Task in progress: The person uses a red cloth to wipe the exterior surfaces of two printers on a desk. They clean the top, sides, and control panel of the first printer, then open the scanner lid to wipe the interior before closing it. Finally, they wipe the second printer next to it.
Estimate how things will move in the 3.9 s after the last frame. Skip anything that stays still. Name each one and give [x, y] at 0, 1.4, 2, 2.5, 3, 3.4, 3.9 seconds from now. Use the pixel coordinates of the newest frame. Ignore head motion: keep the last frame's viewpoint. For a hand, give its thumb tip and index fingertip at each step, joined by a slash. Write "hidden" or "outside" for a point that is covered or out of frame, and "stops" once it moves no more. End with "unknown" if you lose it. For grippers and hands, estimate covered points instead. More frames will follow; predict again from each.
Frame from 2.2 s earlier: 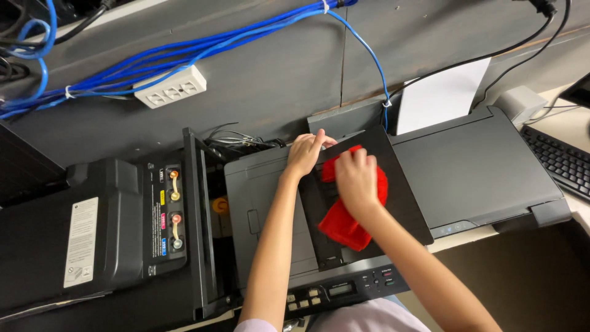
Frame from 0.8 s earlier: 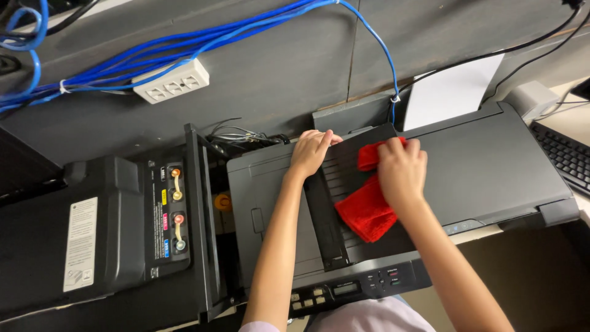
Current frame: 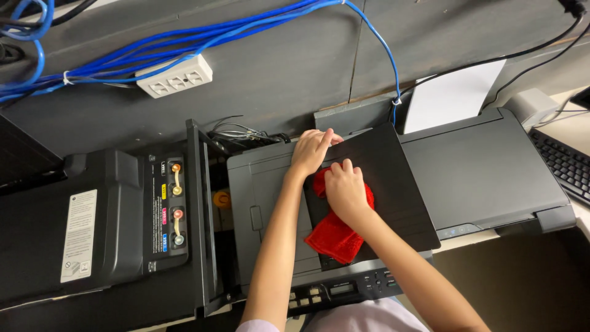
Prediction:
red cloth: [337, 223] [339, 225] [382, 209] [344, 227] [376, 213] [370, 222] [342, 230]
right hand: [332, 184]/[333, 181] [335, 190]/[335, 187] [403, 182]/[400, 173] [344, 199]/[344, 196] [392, 190]/[385, 179] [389, 202]/[387, 199] [354, 214]/[346, 201]

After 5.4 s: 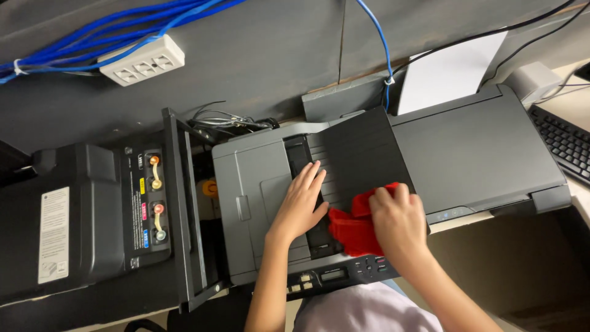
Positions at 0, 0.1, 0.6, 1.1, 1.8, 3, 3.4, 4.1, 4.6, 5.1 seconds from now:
red cloth: [361, 223] [350, 227] [340, 233] [383, 234] [360, 244] [371, 247] [425, 237] [302, 265] [305, 216] [327, 182]
dark gray document feeder cover: [372, 172] [372, 172] [372, 172] [372, 172] [372, 172] [372, 172] [379, 171] [283, 196] [274, 202] [277, 202]
left hand: [327, 203]/[323, 170] [323, 200]/[323, 171] [324, 204]/[327, 174] [328, 210]/[329, 178] [326, 211]/[331, 185] [330, 231]/[335, 197] [339, 231]/[338, 203] [246, 231]/[255, 208] [259, 232]/[241, 219] [271, 226]/[250, 210]
right hand: [381, 212]/[378, 206] [363, 217]/[361, 210] [354, 218]/[352, 214] [406, 220]/[397, 205] [346, 236]/[340, 225] [358, 245]/[348, 227] [454, 224]/[450, 197] [300, 274]/[271, 258] [272, 182]/[255, 172] [321, 141]/[313, 130]

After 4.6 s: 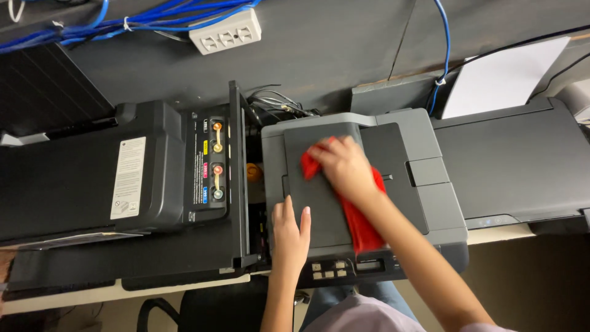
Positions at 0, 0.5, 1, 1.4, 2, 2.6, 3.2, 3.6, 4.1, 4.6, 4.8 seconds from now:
red cloth: [355, 196] [371, 173] [396, 184] [413, 198] [412, 185] [404, 177] [405, 176] [401, 175] [414, 176] [414, 179] [410, 179]
left hand: [307, 209]/[289, 196] [320, 203]/[299, 189] [380, 199]/[365, 172] [384, 189]/[368, 168] stops
right hand: [325, 161]/[311, 149] [368, 133]/[362, 122] [379, 142]/[379, 127] [402, 159]/[385, 151] [383, 179]/[372, 175] [365, 159]/[363, 153] [370, 156]/[358, 143] [366, 157]/[358, 146] [401, 149]/[390, 130] [379, 164]/[364, 148] [372, 162]/[361, 151]

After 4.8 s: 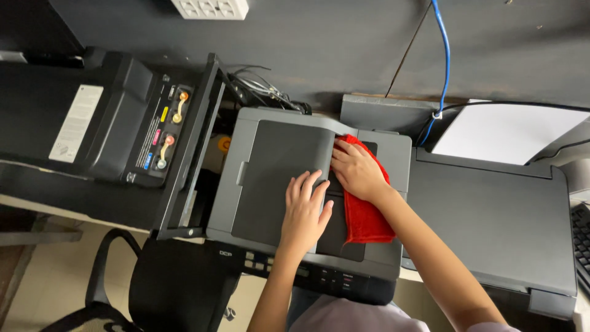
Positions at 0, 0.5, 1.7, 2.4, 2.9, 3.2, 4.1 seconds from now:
red cloth: [366, 201] [371, 216] [383, 175] [363, 187] [358, 258] [358, 253] [358, 251]
left hand: [331, 202]/[326, 182] [332, 202]/[327, 184] [332, 202]/[327, 182] [330, 200]/[327, 182] [328, 198]/[328, 184] [323, 200]/[325, 189] [316, 214]/[317, 201]
right hand: [336, 173]/[328, 160] [332, 200]/[327, 185] [376, 137]/[381, 127] [348, 157]/[353, 136] [334, 240]/[329, 224] [340, 219]/[339, 202] [341, 222]/[336, 203]

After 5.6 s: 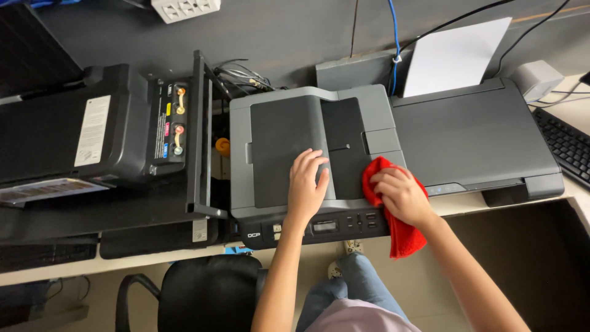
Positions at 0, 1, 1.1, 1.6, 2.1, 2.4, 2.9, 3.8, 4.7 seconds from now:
red cloth: [396, 205] [400, 201] [408, 205] [422, 174] [432, 132] [406, 142] [418, 138] [431, 149] [394, 128]
small gray paper stopper flap: [383, 141] [383, 141] [387, 140] [399, 129] hidden hidden hidden [410, 133] [386, 138]
left hand: [326, 171]/[325, 161] [378, 161]/[366, 143] [384, 157]/[371, 140] [396, 146]/[390, 135] [442, 164]/[445, 152] [428, 169]/[430, 161] [402, 166]/[407, 163] [424, 160]/[422, 143] [396, 149]/[391, 135]
right hand: [384, 197]/[376, 194] [386, 185]/[380, 169] [396, 196]/[386, 179] [411, 158]/[403, 148] [407, 137]/[392, 131] [398, 145]/[384, 143] [389, 146]/[374, 137] [440, 140]/[434, 131] [392, 96]/[386, 84]

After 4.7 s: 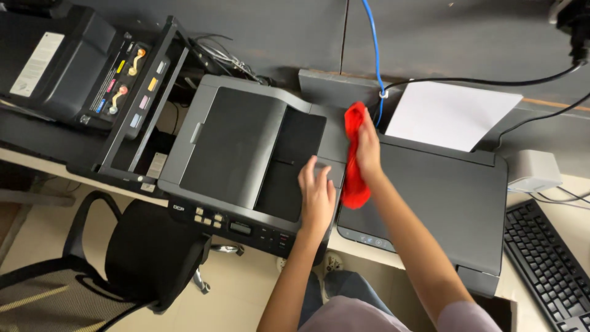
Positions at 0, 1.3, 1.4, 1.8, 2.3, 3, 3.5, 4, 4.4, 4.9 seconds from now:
red cloth: [355, 159] [311, 247] [311, 248] [301, 252] [273, 244] [268, 242] [267, 244] [222, 233] [186, 216] [243, 238]
left hand: [330, 181]/[328, 167] [270, 257]/[275, 250] [265, 259]/[269, 253] [253, 265]/[257, 260] [251, 266]/[253, 259] [236, 267]/[238, 260] [233, 247]/[234, 239] [201, 237]/[198, 229] [164, 225]/[160, 217] [213, 222]/[220, 219]
right hand: [363, 126]/[363, 111] [308, 251]/[310, 239] [304, 252]/[306, 236] [286, 253]/[280, 232] [248, 245]/[232, 225] [257, 250]/[242, 231] [255, 256]/[238, 237] [207, 244]/[193, 228] [167, 227]/[154, 214] [229, 246]/[221, 230]

